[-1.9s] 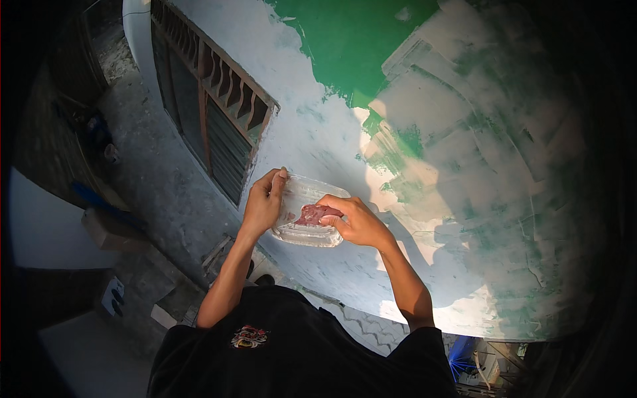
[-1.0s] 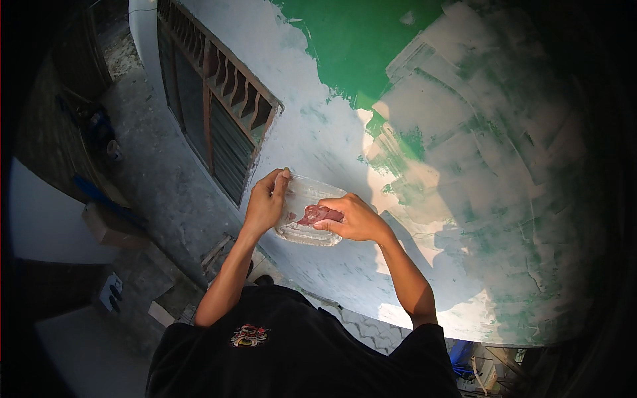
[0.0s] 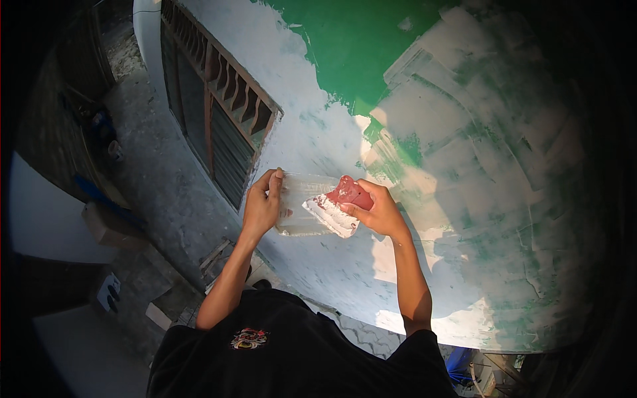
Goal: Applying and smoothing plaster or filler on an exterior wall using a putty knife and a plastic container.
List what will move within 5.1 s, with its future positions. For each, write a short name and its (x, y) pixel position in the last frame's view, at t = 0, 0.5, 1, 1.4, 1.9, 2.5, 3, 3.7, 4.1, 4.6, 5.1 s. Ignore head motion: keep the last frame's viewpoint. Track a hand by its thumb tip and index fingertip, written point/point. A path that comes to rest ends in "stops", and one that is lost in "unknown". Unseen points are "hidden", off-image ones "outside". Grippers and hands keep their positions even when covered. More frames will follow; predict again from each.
clear plastic container: (309, 205) (311, 200) (312, 204) (314, 206) (319, 200) (318, 193) (308, 198) (306, 207) (316, 211) stops
red plastic putty knife: (338, 205) (344, 210) (331, 220) (330, 223) (334, 220) (325, 222) (329, 217) (314, 231) (318, 216) (341, 201) (365, 62)
left hand: (282, 171)/(288, 180) (282, 174)/(288, 173) (285, 177)/(290, 177) (288, 179)/(291, 180) (294, 175)/(298, 173) (293, 171)/(298, 169) (289, 169)/(292, 171) (277, 170)/(284, 180) (292, 171)/(296, 185) (293, 174)/(298, 186) (294, 176)/(301, 188)
right hand: (342, 212)/(349, 200) (348, 211)/(355, 201) (331, 220)/(333, 211) (329, 222)/(328, 213) (336, 217)/(336, 212) (323, 220)/(321, 215) (331, 216)/(328, 208) (316, 233)/(311, 229) (322, 220)/(324, 213) (349, 206)/(355, 195) (387, 57)/(382, 59)

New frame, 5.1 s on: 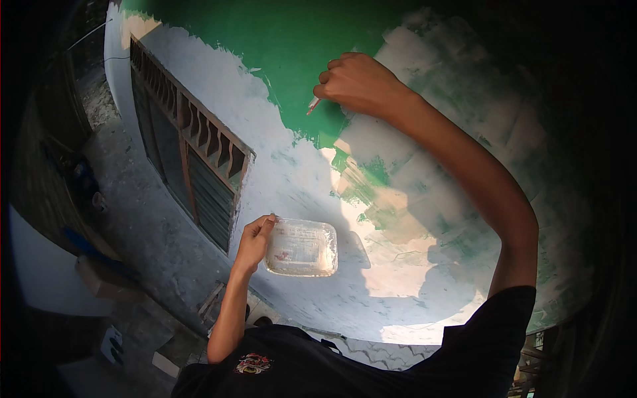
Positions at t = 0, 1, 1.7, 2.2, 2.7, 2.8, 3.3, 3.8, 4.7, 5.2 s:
clear plastic container: (302, 247) (278, 250) (274, 253) (266, 258) (265, 256) (265, 259) (271, 257) (274, 261) stops
red plastic putty knife: (317, 100) (299, 148) (327, 157) (287, 124) (314, 160) (295, 152) (333, 156) (304, 121) (293, 109) (334, 162)
left hand: (272, 217)/(280, 227) (245, 231)/(254, 237) (242, 234)/(252, 241) (232, 242)/(242, 247) (232, 238)/(243, 245) (232, 241)/(242, 247) (241, 238)/(250, 245) (244, 242)/(253, 249) (241, 243)/(249, 251) (247, 241)/(256, 249)
right hand: (336, 92)/(332, 94) (304, 153)/(308, 154) (327, 178)/(328, 172) (282, 149)/(285, 146) (303, 182)/(308, 179) (290, 173)/(297, 169) (339, 184)/(341, 179) (314, 150)/(315, 148) (283, 134)/(285, 132) (335, 188)/(336, 186)

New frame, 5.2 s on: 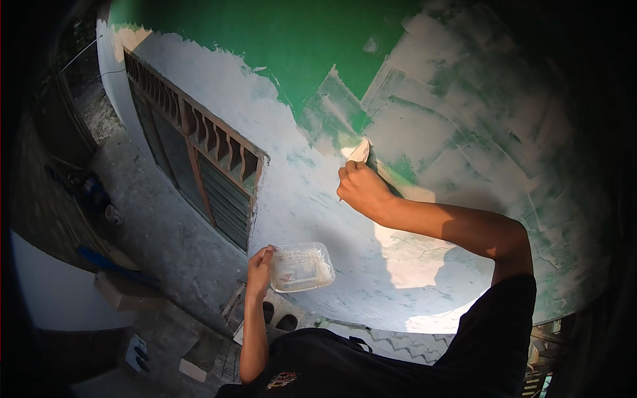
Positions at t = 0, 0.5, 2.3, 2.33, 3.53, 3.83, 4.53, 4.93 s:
clear plastic container: (301, 267) (301, 273) (310, 275) (312, 275) (278, 274) (289, 277) stops
red plastic putty knife: (356, 160) (393, 198) (399, 197) (401, 198) (361, 167) (387, 201) (357, 172) (376, 195)
left hand: (269, 247)/(279, 254) (271, 252)/(280, 260) (288, 246)/(294, 255) (289, 246)/(295, 255) (252, 249)/(260, 254) (265, 252)/(271, 258) (266, 254)/(272, 261) (270, 254)/(276, 261)
right hand: (359, 187)/(360, 186) (401, 223)/(402, 220) (394, 199)/(402, 207) (396, 200)/(403, 208) (338, 176)/(357, 172) (370, 201)/(385, 202) (339, 186)/(356, 177) (356, 200)/(374, 197)

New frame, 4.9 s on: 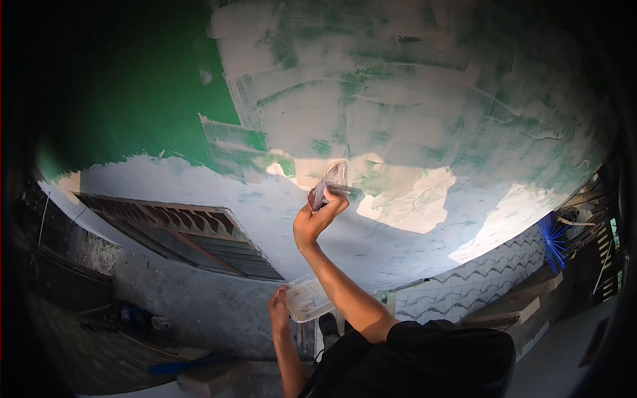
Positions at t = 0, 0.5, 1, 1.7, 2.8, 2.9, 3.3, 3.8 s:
red plastic putty knife: (328, 185) (342, 213) (294, 192) (334, 176) (297, 176) (301, 177) (295, 162) (308, 182)
left hand: (282, 287)/(291, 288) (278, 291)/(286, 290) (274, 291)/(283, 291) (273, 293)/(281, 292) stops
right hand: (314, 200)/(325, 189) (328, 219)/(340, 214) (281, 207)/(291, 195) (312, 181)/(337, 168) (283, 197)/(296, 174) (291, 198)/(305, 178) (280, 179)/(296, 159) (312, 193)/(315, 189)

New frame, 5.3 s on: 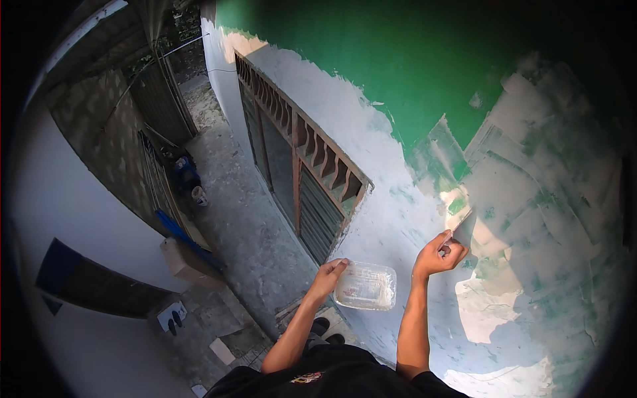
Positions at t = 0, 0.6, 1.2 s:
red plastic putty knife: (454, 232) (442, 202) (436, 191)
right hand: (448, 230)/(444, 244) (429, 196)/(434, 204) (420, 188)/(431, 193)

